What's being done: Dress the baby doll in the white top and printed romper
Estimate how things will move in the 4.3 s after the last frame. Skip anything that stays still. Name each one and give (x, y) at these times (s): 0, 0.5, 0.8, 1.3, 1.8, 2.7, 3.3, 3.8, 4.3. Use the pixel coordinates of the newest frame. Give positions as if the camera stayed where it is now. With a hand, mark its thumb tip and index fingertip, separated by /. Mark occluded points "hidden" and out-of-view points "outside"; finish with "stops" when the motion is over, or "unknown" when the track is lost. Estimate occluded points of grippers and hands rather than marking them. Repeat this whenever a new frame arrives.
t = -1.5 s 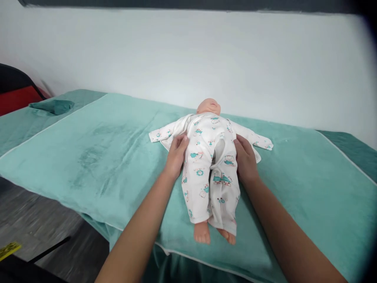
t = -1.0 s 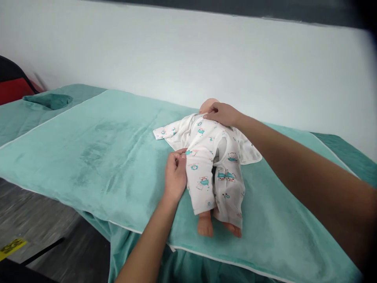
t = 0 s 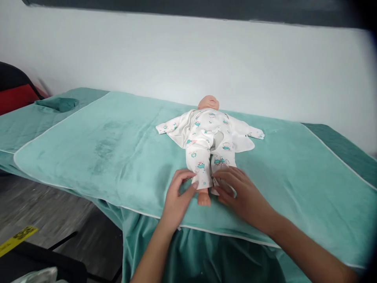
printed romper pants: (210, 149) (213, 152) (214, 154) (214, 152) (215, 154) (213, 157) (212, 155) (212, 156) (216, 156)
left hand: (195, 182)/(196, 176) (201, 200)/(202, 189) (202, 201)/(198, 194) (207, 206)/(214, 194) (231, 203)/(233, 203) (213, 206)/(222, 203) (189, 156)/(189, 163) (193, 172)/(191, 176) (197, 200)/(201, 195)
right hand: (218, 185)/(212, 179) (211, 196)/(207, 199) (219, 206)/(211, 200) (233, 197)/(231, 192) (248, 210)/(236, 201) (243, 215)/(241, 218) (201, 114)/(207, 111) (200, 111)/(200, 109) (221, 208)/(214, 199)

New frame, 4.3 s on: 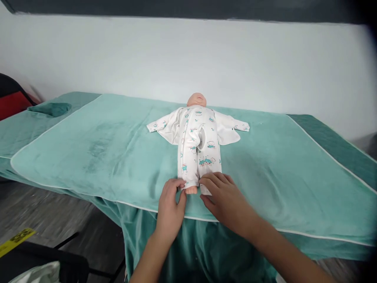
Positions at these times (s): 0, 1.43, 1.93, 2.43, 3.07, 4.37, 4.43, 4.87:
baby doll: (198, 123) (200, 120) (200, 119) (201, 116) (198, 119) stops
printed romper pants: (199, 149) (204, 145) (203, 144) (204, 141) (203, 145) (203, 145) (204, 144) (207, 144)
left hand: (183, 190)/(187, 185) (187, 141)/(188, 134) (185, 141)/(185, 137) (195, 141)/(188, 132) (190, 142)/(185, 132) (187, 146)/(187, 137) (188, 146)/(188, 137) (192, 147)/(192, 140)
right hand: (204, 195)/(198, 188) (208, 144)/(203, 138) (209, 145)/(205, 140) unknown

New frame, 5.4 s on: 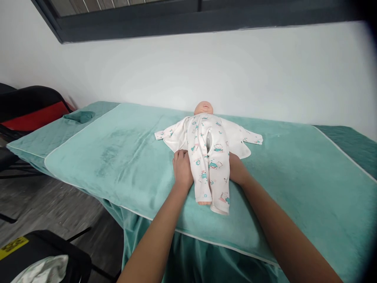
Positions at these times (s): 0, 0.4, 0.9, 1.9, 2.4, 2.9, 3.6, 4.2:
printed romper pants: (209, 159) (208, 161) (205, 166) (205, 166) (205, 166) (205, 166) (209, 168) (205, 167)
white long-sleeved baby top: (206, 127) (206, 128) (205, 130) (205, 131) (205, 131) (201, 131) (187, 135) (188, 134)
left hand: (193, 159)/(194, 155) (189, 165)/(194, 164) (169, 143)/(165, 141) (173, 144)/(173, 146) (172, 145)/(172, 147) (166, 144)/(167, 145) stops
right hand: (216, 163)/(212, 160) (219, 166)/(219, 169) (244, 151)/(253, 149) (224, 156)/(228, 154) (225, 168)/(228, 168) (208, 136)/(206, 135) (190, 131)/(195, 124) (185, 121)/(186, 122)

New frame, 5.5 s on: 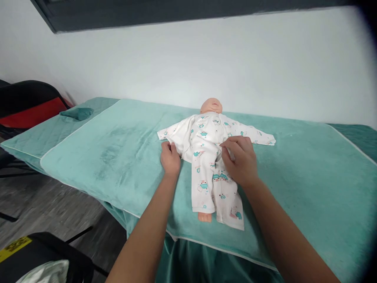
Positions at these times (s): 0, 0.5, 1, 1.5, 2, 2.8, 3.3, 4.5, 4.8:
white long-sleeved baby top: (210, 131) (212, 132) (214, 131) (214, 131) (213, 134) (214, 135) (214, 137) stops
left hand: (172, 143)/(173, 146) (173, 143)/(173, 146) (173, 143)/(173, 146) (173, 143)/(173, 146) (190, 132)/(191, 133) (207, 111)/(213, 111) (211, 108)/(213, 112) (218, 105)/(217, 105) (220, 108)/(218, 105)
right hand: (228, 148)/(222, 149) (217, 157)/(213, 154) (218, 155)/(213, 148) (222, 153)/(217, 151) (227, 111)/(225, 111) (220, 116)/(222, 119) (221, 119)/(224, 119) (215, 115)/(217, 111) (216, 118)/(217, 111)

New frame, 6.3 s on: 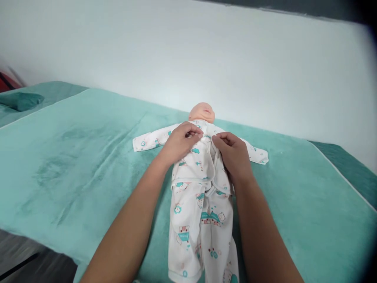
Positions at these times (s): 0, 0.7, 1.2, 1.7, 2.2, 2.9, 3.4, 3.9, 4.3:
left hand: (203, 135)/(204, 136) (211, 131)/(209, 134) (207, 134)/(208, 134) (207, 134)/(206, 131) (211, 137)/(208, 132) (205, 139)/(204, 133) (204, 140)/(203, 132) (199, 136)/(199, 132) (205, 140)/(202, 135)
right hand: (213, 136)/(214, 141) (214, 132)/(212, 133) (206, 140)/(208, 136) (206, 142)/(209, 136) (205, 145)/(207, 138) (202, 147)/(204, 138) (208, 145)/(209, 136) (207, 147)/(206, 138) (206, 147)/(206, 139)

